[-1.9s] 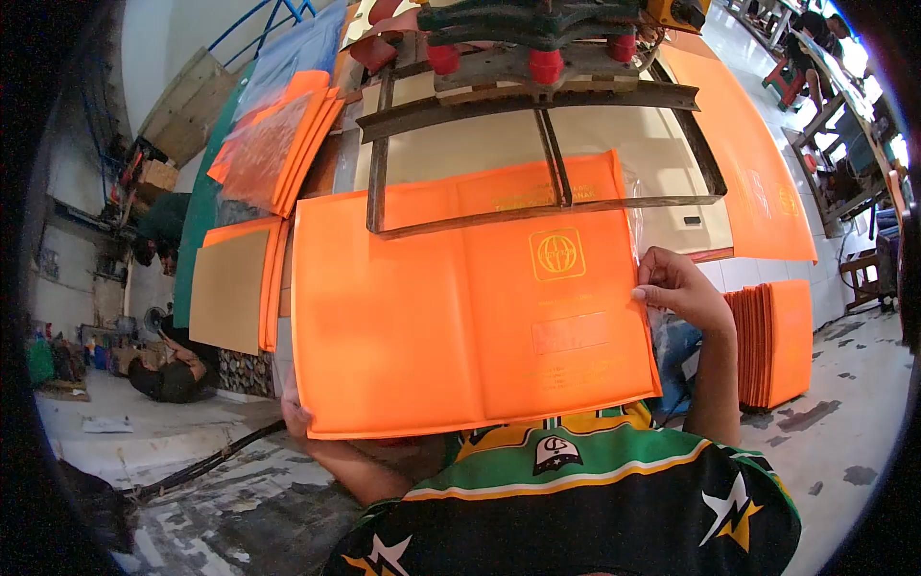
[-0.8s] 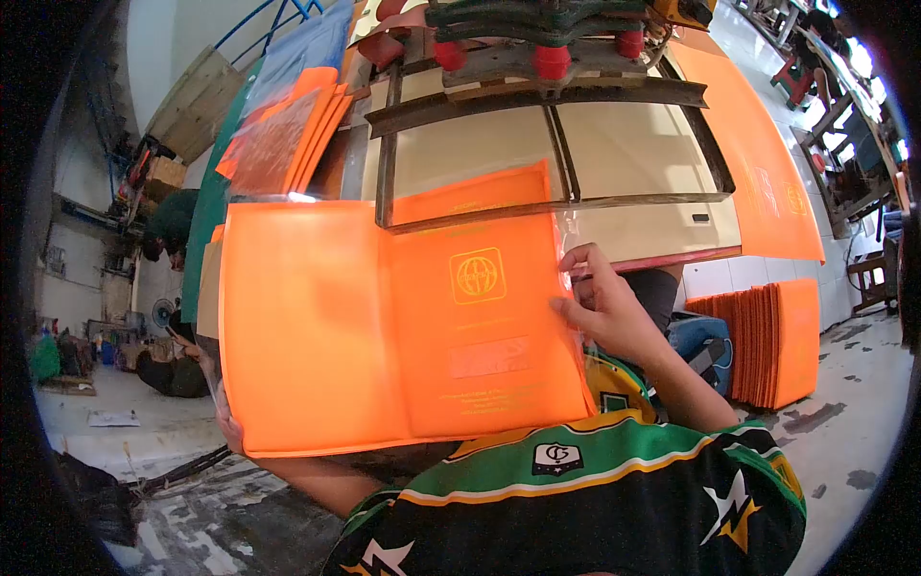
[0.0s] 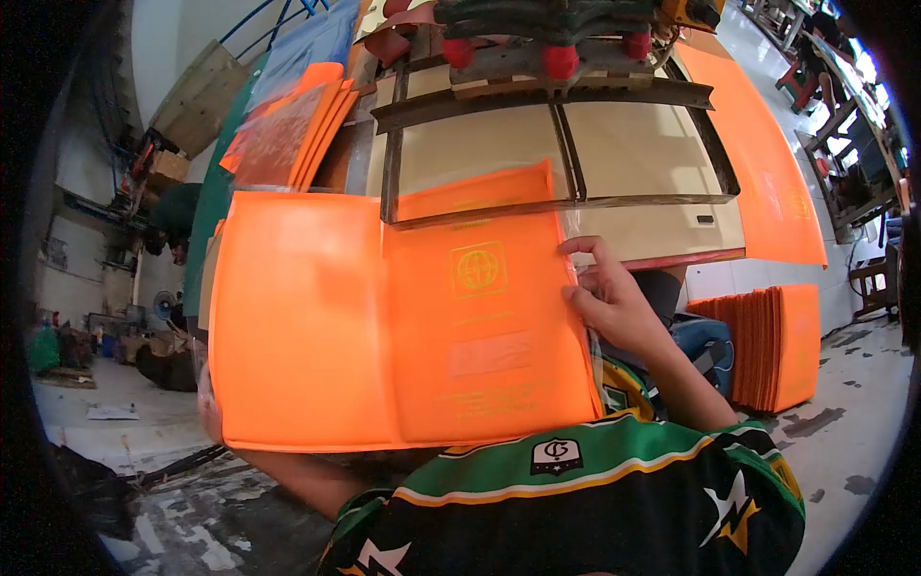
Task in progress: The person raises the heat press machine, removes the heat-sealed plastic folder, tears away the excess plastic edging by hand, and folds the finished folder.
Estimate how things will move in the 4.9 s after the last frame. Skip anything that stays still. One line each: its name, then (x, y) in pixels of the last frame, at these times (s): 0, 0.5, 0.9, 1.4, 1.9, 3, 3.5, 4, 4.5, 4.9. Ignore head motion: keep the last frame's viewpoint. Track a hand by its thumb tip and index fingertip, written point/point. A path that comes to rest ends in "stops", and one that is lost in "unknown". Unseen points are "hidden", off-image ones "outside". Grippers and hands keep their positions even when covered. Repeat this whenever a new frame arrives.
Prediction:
orange plastic folder: (391, 317) (447, 314) (494, 314) (598, 292) (678, 279) (864, 262) (837, 249) (700, 145) (501, 199) (480, 229)
left hand: (226, 378)/(222, 351) (285, 367)/(271, 352) (295, 404)/(312, 360) (396, 350)/(383, 306) (511, 335)/(513, 299) (750, 363)/(763, 340) (687, 373)/(695, 357) (425, 268)/(435, 242) (303, 304)/(307, 281) (313, 320)/(314, 298)
right hand: (571, 293)/(567, 254) (630, 275)/(627, 236) (669, 275)/(664, 235) (746, 268)/(746, 232) (799, 249)/(796, 234) unknown

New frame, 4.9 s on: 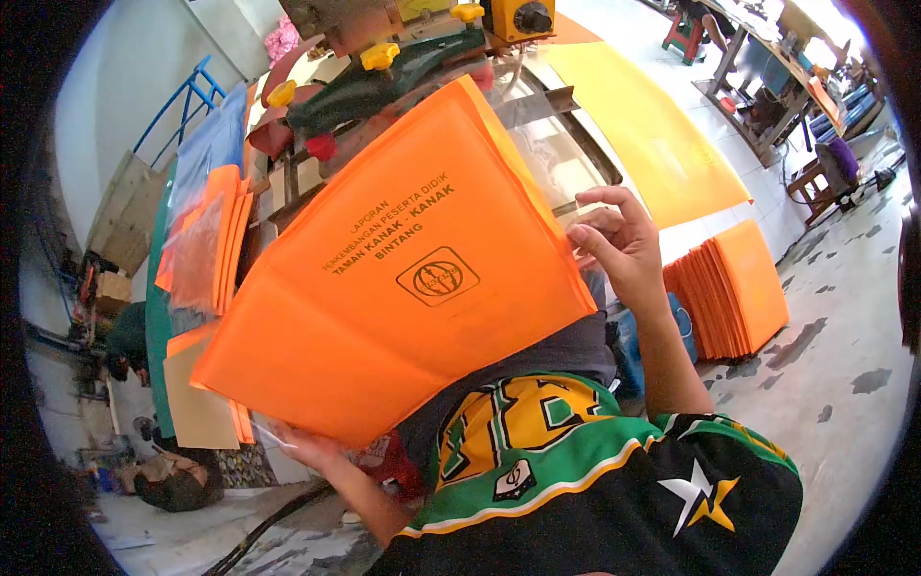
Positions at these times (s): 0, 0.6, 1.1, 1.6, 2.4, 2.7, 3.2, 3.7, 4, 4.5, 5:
orange plastic folder: (377, 302) (396, 324) (401, 317) (410, 303) (430, 300) (427, 302) (430, 310) (435, 316) (425, 320) (431, 326) (381, 323)
thin orange plastic edging strip: hidden hidden hidden hidden hidden hidden hidden hidden hidden (475, 211) (403, 211)
left hand: (271, 419)/(267, 397) (269, 426)/(271, 409) (216, 372)/(205, 354) (444, 186)/(428, 176) (476, 195)/(482, 188) (478, 199)/(484, 193) (484, 209)/(489, 202) (477, 209)/(480, 200) (457, 208)/(461, 202) (421, 215)/(423, 200) (186, 215)/(197, 181)
right hand: (577, 231)/(583, 198) (587, 228)/(597, 201) (522, 199)/(532, 158) (491, 190)/(520, 180) (505, 194)/(506, 186) (505, 196)/(513, 184) (519, 217)/(510, 212) (523, 208)/(533, 193) (515, 248)/(520, 245) (531, 256)/(531, 231) (584, 285)/(583, 271)

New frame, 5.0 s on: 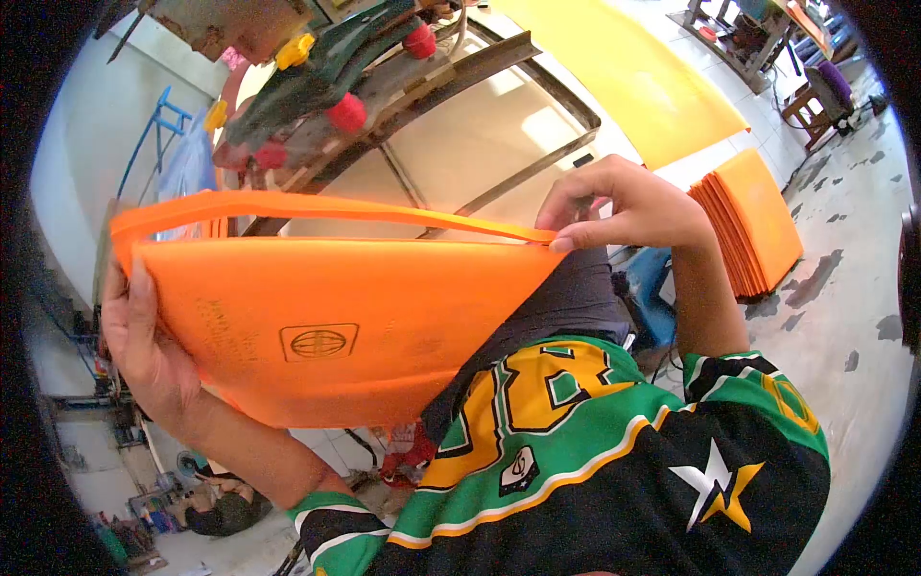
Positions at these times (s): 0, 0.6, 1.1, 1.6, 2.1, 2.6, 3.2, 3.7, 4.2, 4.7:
orange plastic folder: (331, 338) (300, 330) (292, 246) (318, 256) (330, 273) (346, 248) (349, 327) (342, 330) (345, 326) (328, 320)
thin orange plastic edging strip: (345, 206) (317, 189) hidden hidden hidden hidden hidden hidden hidden hidden
left hand: (138, 273)/(143, 235) (92, 309)/(96, 273) (83, 327)/(95, 294) (149, 345)/(143, 320) (166, 332)/(182, 325) (162, 322)/(166, 321) (293, 260)/(276, 248) (310, 246)/(298, 227) (310, 234)/(303, 221) (169, 276)/(172, 267)
right hand: (563, 250)/(561, 234) (499, 178)/(508, 165) (440, 226)/(430, 218) (436, 244)/(428, 235) (543, 171)/(527, 157) (494, 192)/(496, 190) (432, 277)/(440, 264) (344, 218)/(333, 192) (355, 198)/(333, 189) (411, 265)/(410, 223)

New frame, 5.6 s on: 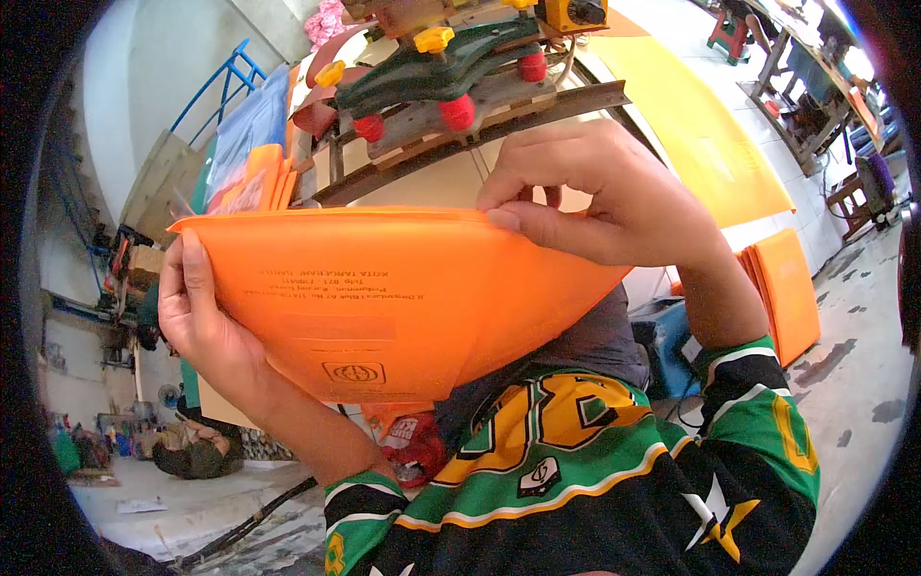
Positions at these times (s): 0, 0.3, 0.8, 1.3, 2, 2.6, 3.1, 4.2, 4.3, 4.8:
orange plastic folder: (410, 300) (411, 288) (414, 284) (455, 300) (462, 300) (484, 305) (485, 310) (478, 319) (477, 320) (466, 319)
thin orange plastic edging strip: hidden hidden hidden hidden hidden hidden hidden (521, 210) (519, 214) (495, 222)
left hand: (186, 245)/(198, 231) (179, 242)/(187, 225) (168, 325)/(175, 309) (243, 360)/(250, 348) (324, 274)/(316, 262) (567, 191)/(557, 191) (561, 205)/(550, 184) (519, 218)/(502, 152) (517, 223)/(499, 153) (453, 220)/(421, 144)
right hand: (514, 214)/(506, 206) (513, 204)/(517, 181) (608, 218)/(607, 187) (603, 183)/(604, 173) (588, 176)/(596, 176) (590, 186)/(595, 182) (590, 187)/(580, 167) (576, 262)/(571, 261) stops

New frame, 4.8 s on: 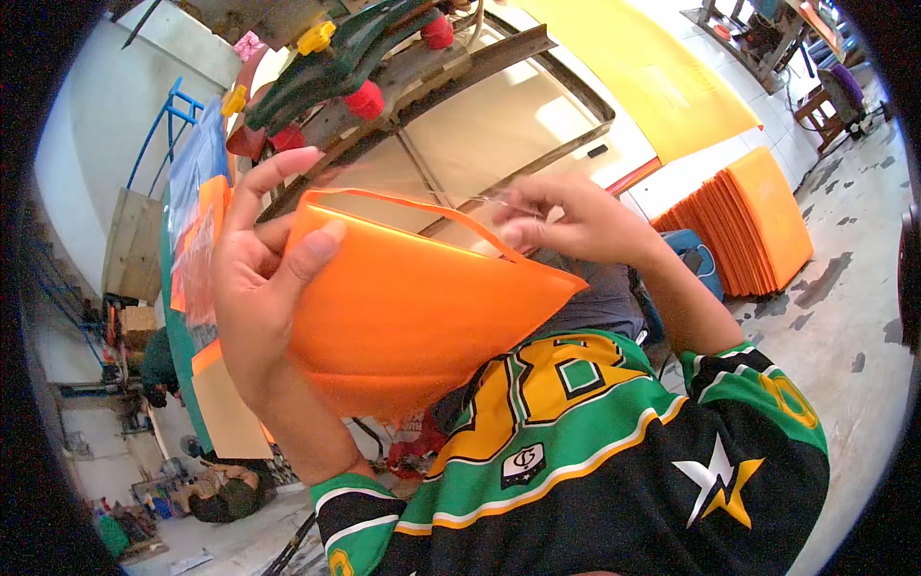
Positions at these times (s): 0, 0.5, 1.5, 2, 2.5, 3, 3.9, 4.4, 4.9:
orange plastic folder: (396, 317) (380, 332) (359, 328) (350, 325) (385, 318) (403, 308) (398, 309) (415, 300) (409, 295)
thin orange plastic edging strip: (417, 204) (409, 191) (389, 205) (448, 202) (357, 203) (391, 170) (332, 200) (351, 238) (345, 213)
left hand: (339, 224)/(302, 153) (298, 239)/(268, 174) (190, 283)/(176, 229) (335, 200)/(320, 129) (368, 152)/(362, 103) (339, 123)/(365, 132) (298, 186)/(312, 205) (306, 244)/(324, 259) (342, 227)/(350, 233)
right hand: (508, 230)/(512, 219) (510, 221)/(514, 212) (548, 219)/(551, 206) (489, 257)/(475, 182) (462, 243)/(472, 219) (549, 190)/(536, 159) (551, 205)/(546, 167) (597, 189)/(584, 157) (587, 193)/(581, 158)

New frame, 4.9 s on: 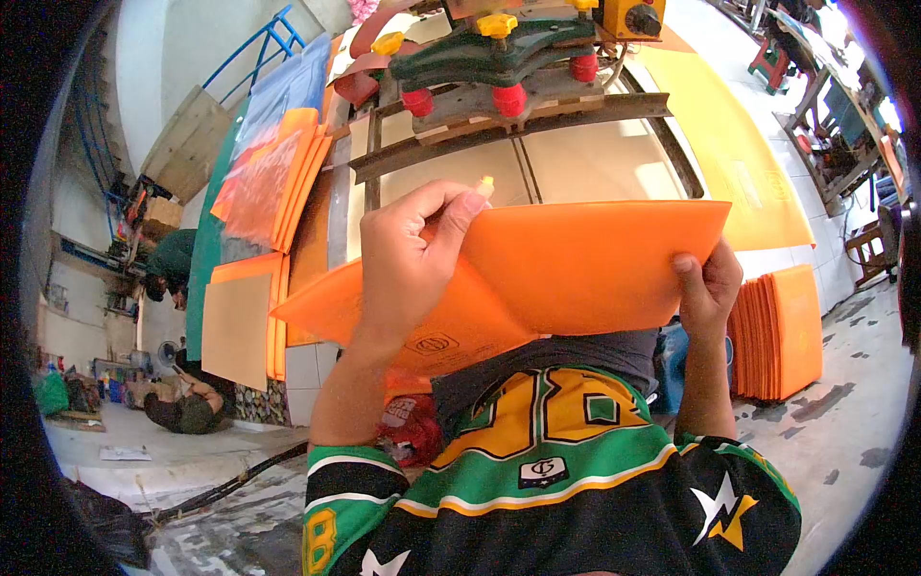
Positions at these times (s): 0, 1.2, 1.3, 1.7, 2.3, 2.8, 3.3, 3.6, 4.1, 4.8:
orange plastic folder: (497, 285) (505, 287) (508, 282) (509, 287) (456, 360) (440, 366) (470, 294) (524, 307) (570, 282) (554, 293)
thin orange plastic edging strip: (484, 189) (422, 214) (414, 202) (346, 236) (339, 257) (326, 258) (322, 239) (325, 244) (420, 232) (365, 228)
left hand: (481, 200)/(477, 208) (433, 233)/(424, 241) (426, 218)/(422, 227) (311, 205)/(336, 218) (284, 235)/(305, 243) (283, 234)/(301, 244) (268, 220)/(289, 230) (238, 223)/(257, 240) (337, 262)/(345, 262) (287, 243)/(309, 248)
right hand: (679, 253)/(679, 223) (712, 254)/(708, 223) (716, 255)/(709, 227) (721, 274)/(714, 247) (614, 495)/(534, 437) (573, 506)/(498, 449) (667, 297)/(666, 270) (737, 273)/(730, 237) (762, 255)/(754, 225) (751, 261)/(746, 227)

